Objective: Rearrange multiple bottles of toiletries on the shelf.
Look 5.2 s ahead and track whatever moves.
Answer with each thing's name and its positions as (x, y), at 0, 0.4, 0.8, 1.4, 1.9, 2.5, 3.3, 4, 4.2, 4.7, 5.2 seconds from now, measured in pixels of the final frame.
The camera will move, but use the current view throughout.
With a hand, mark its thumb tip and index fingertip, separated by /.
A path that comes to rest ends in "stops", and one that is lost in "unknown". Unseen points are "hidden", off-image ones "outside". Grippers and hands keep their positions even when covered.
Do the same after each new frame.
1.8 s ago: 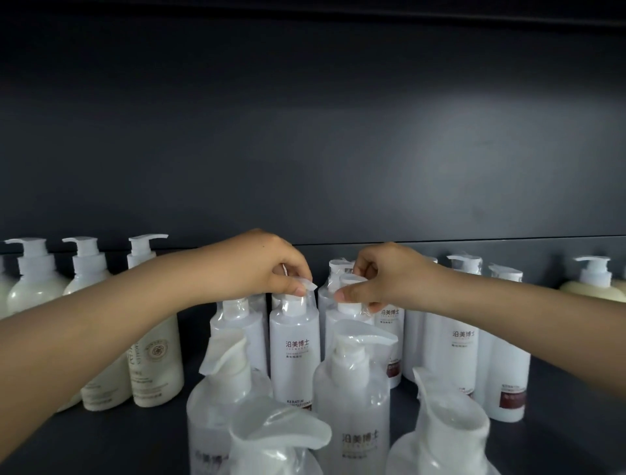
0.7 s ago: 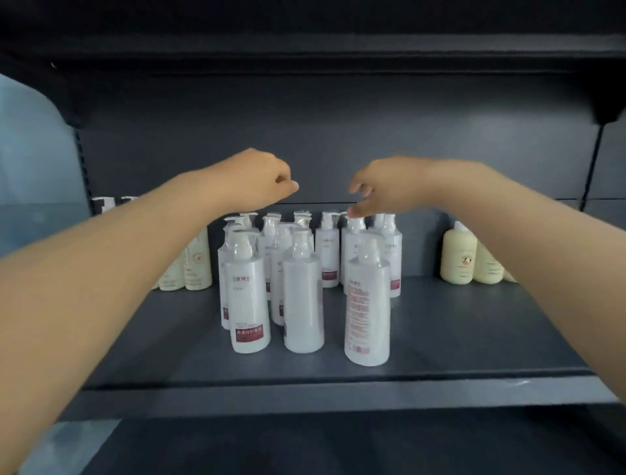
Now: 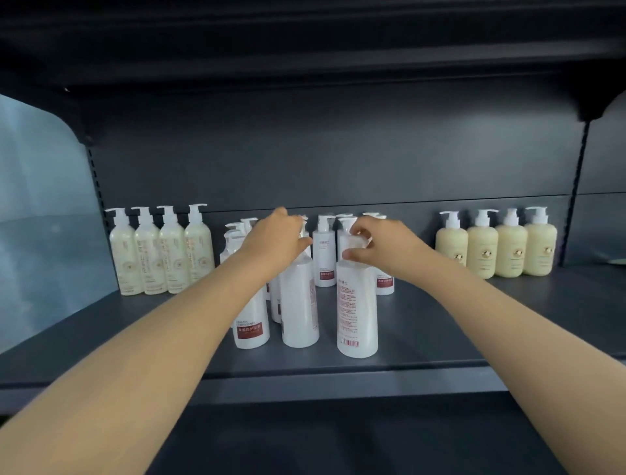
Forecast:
white pump bottle with red label: (357, 299) (363, 302) (364, 300) (335, 254) (326, 267) (329, 265) (327, 261) (327, 260) stops
white pump bottle with red label: (299, 294) (301, 296) (309, 296) (306, 276) (310, 292) (312, 291) (311, 293) (312, 291) (311, 291) (313, 291) (360, 273)
left hand: (309, 235)/(295, 231) (306, 235)/(296, 232) (316, 235)/(310, 223) (316, 216)/(318, 212) (318, 235)/(322, 228) (322, 237)/(327, 223) (321, 237)/(326, 223) (321, 236)/(325, 224) (320, 237)/(325, 223) (318, 234)/(318, 222) (372, 214)/(376, 202)
right hand: (340, 252)/(348, 234) (341, 250)/(350, 253) (344, 249)/(350, 244) (330, 213)/(327, 207) (325, 232)/(317, 220) (340, 232)/(316, 223) (322, 226)/(317, 221) (319, 239)/(319, 223) (320, 242)/(319, 219) (324, 224)/(326, 213) (355, 298)/(349, 271)

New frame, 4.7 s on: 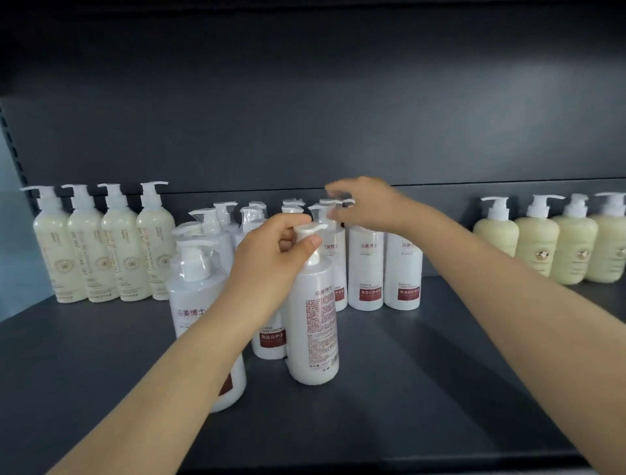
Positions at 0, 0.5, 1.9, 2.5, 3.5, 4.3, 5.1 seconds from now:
white pump bottle with red label: (312, 313) (396, 302) (419, 287) (417, 281) (414, 274) stops
left hand: (320, 232)/(320, 213) (419, 203)/(430, 182) (411, 255)/(407, 245) (406, 260)/(403, 248) (413, 282)/(394, 259) (417, 282)/(393, 268) (299, 244)/(271, 228)
right hand: (328, 213)/(331, 197) (384, 348)/(370, 294) (414, 315)/(405, 294) (421, 313)/(415, 293) (417, 304)/(420, 280) (422, 300)/(413, 281) (414, 295)/(410, 264)

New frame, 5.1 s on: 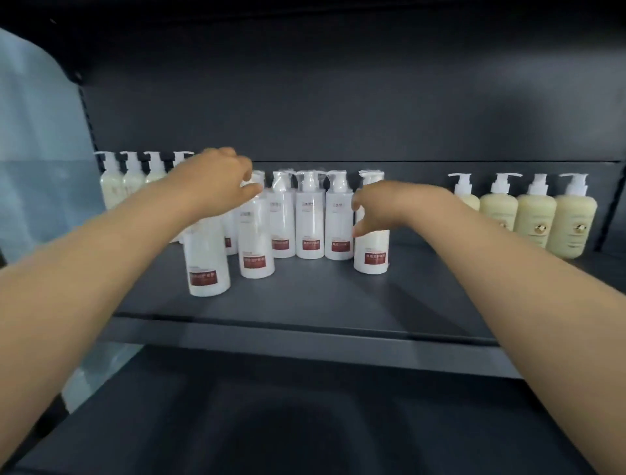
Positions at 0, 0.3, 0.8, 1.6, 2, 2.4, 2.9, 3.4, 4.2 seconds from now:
white pump bottle with red label: (205, 250) (205, 250) (204, 243) (218, 224) (279, 215) (302, 227) stops
white pump bottle with red label: (255, 233) (255, 233) (255, 231) (292, 231) (326, 219) (336, 228) (334, 225) (337, 226) (338, 227)
left hand: (262, 181)/(248, 173) (193, 176)/(183, 179) (202, 180)/(207, 191) (229, 157)/(225, 169) (292, 164)/(283, 173) (310, 178)/(306, 182) (304, 220)/(293, 201) (305, 235)/(295, 208) (305, 241)/(296, 231)
right hand: (349, 229)/(357, 213) (292, 210)/(303, 196) (240, 181)/(252, 187) (282, 174)/(287, 179) (320, 170)/(323, 169) (334, 181)/(334, 176) (330, 212)/(342, 216) (329, 226)/(351, 236) (331, 242)/(352, 241)

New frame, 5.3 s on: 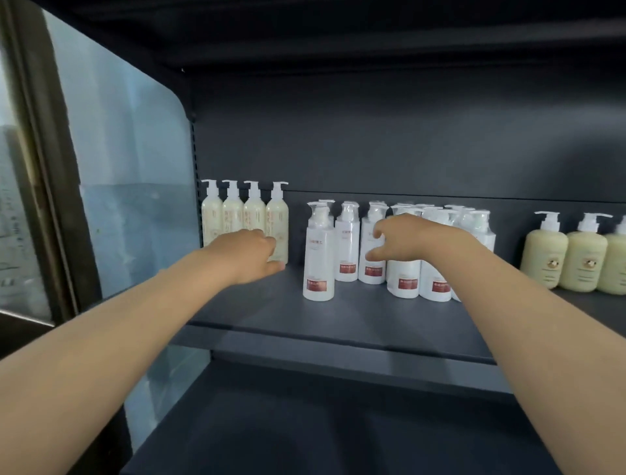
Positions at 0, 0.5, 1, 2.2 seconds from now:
white pump bottle with red label: (319, 257) (319, 259) (348, 255) (376, 255)
left hand: (285, 260)/(269, 251) (310, 263)/(309, 254) (345, 258)/(347, 249) (375, 263)/(373, 257)
right hand: (366, 253)/(379, 241) (307, 219)/(313, 202) (344, 216)/(344, 204) (369, 220)/(372, 205)

